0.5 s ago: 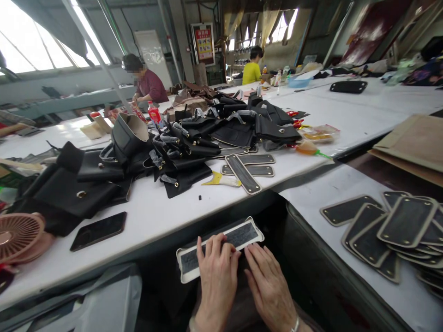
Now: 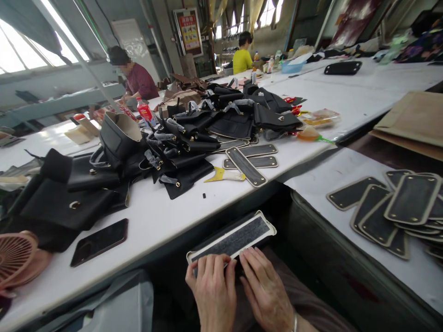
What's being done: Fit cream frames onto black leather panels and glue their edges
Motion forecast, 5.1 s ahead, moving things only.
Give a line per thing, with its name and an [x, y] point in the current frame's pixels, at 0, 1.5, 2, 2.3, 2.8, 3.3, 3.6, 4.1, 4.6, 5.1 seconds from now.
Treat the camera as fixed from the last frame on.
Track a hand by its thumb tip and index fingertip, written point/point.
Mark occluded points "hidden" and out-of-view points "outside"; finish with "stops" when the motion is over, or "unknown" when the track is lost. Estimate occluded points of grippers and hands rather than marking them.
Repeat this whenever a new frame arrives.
black handbag with cream-edged base: [232, 243] [229, 245] [226, 251] [225, 252] [232, 247] [233, 232] [243, 244] [241, 246] [243, 242] [243, 241]
yellow notched scraper: [224, 174] [224, 174] [224, 174] [224, 174] [224, 174] [225, 176] [220, 175] [306, 232] [288, 255] [287, 255]
right hand: [249, 277]/[239, 258] [213, 298]/[200, 283] [209, 289]/[204, 282] [270, 256]/[259, 241] [277, 219]/[271, 222] [236, 178]/[236, 179] [223, 180]/[223, 175] [299, 216]/[303, 227] [288, 243]/[290, 252] [285, 242]/[286, 251]

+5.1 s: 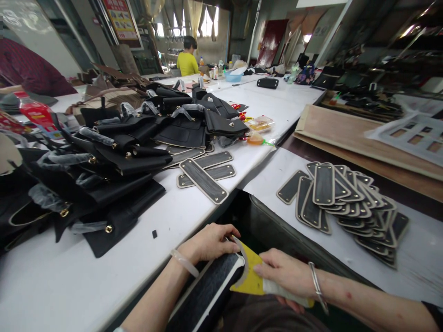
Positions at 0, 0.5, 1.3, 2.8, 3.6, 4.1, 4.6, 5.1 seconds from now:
black handbag with cream-edged base: [211, 290] [209, 288] [203, 289] [211, 290] [207, 291] [211, 281] [214, 283] [211, 290]
yellow notched scraper: [258, 276] [256, 277] [247, 283] [249, 251] [247, 247] [233, 234] [236, 237] [237, 240]
left hand: [239, 250]/[241, 240] [239, 249]/[242, 243] [239, 248]/[243, 242] [224, 240]/[231, 239] [221, 246]/[223, 234] [220, 244]/[221, 221] [222, 243]/[229, 243] [222, 245]/[228, 244]
right hand: [255, 267]/[257, 279] [252, 269]/[255, 283] [241, 272]/[247, 289] [240, 252]/[230, 252] [242, 245]/[249, 249] [216, 224]/[229, 221] [216, 226]/[230, 223] [218, 227]/[231, 227]

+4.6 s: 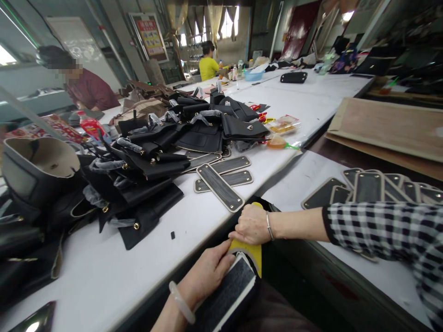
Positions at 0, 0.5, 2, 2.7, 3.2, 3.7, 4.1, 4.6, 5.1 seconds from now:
black handbag with cream-edged base: [225, 295] [223, 299] [219, 299] [232, 284] [221, 295] [214, 302] [215, 302] [219, 300] [225, 293]
yellow notched scraper: [251, 249] [252, 253] [243, 242] [248, 236] [201, 283] [151, 331] [153, 331] [160, 328] outside
left hand: [235, 255]/[242, 255] [234, 257]/[242, 257] [232, 257]/[236, 265] outside/[166, 331] outside outside outside outside outside
right hand: [230, 235]/[244, 233] [231, 237]/[246, 237] [235, 250]/[234, 252] [240, 249]/[238, 242] [179, 274]/[202, 267] outside/[142, 320] outside/[144, 324] outside/[152, 319] outside/[164, 315]

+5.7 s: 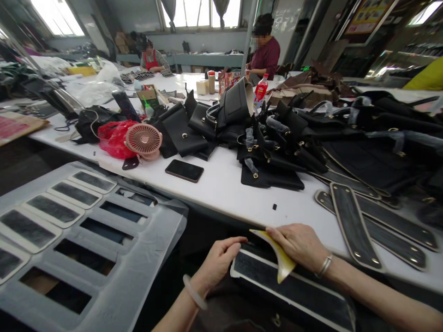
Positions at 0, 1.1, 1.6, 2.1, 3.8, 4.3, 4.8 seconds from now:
black handbag with cream-edged base: [291, 290] [285, 284] [285, 284] [283, 283] [302, 292] [308, 294] [300, 293]
yellow notched scraper: [280, 255] hidden [238, 294] [236, 290] [251, 287] [281, 292] [300, 252]

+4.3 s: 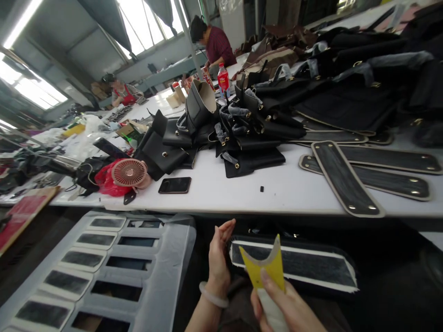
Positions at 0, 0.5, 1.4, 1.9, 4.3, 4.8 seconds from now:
black handbag with cream-edged base: [298, 266] [292, 265] [277, 259] [277, 259] [274, 239] [274, 239]
yellow notched scraper: [265, 272] [281, 227] [300, 174] stops
left hand: [217, 228]/[233, 223] [226, 254]/[228, 236] [227, 252]/[228, 236] [229, 240]/[233, 229] unknown

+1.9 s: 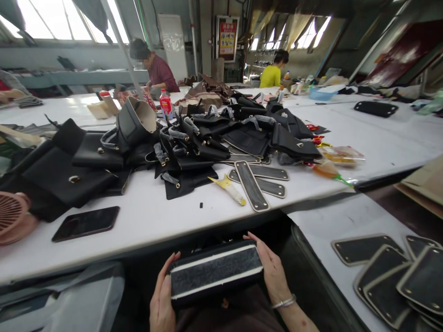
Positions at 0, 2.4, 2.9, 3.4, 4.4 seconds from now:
black handbag with cream-edged base: [217, 272] [214, 252] stops
black leather base panel with studs: hidden outside [260, 306] [222, 285] [222, 272]
right hand: [260, 242]/[249, 236] outside [296, 304]/[279, 300] [266, 258]/[272, 272] [258, 249]/[266, 266]

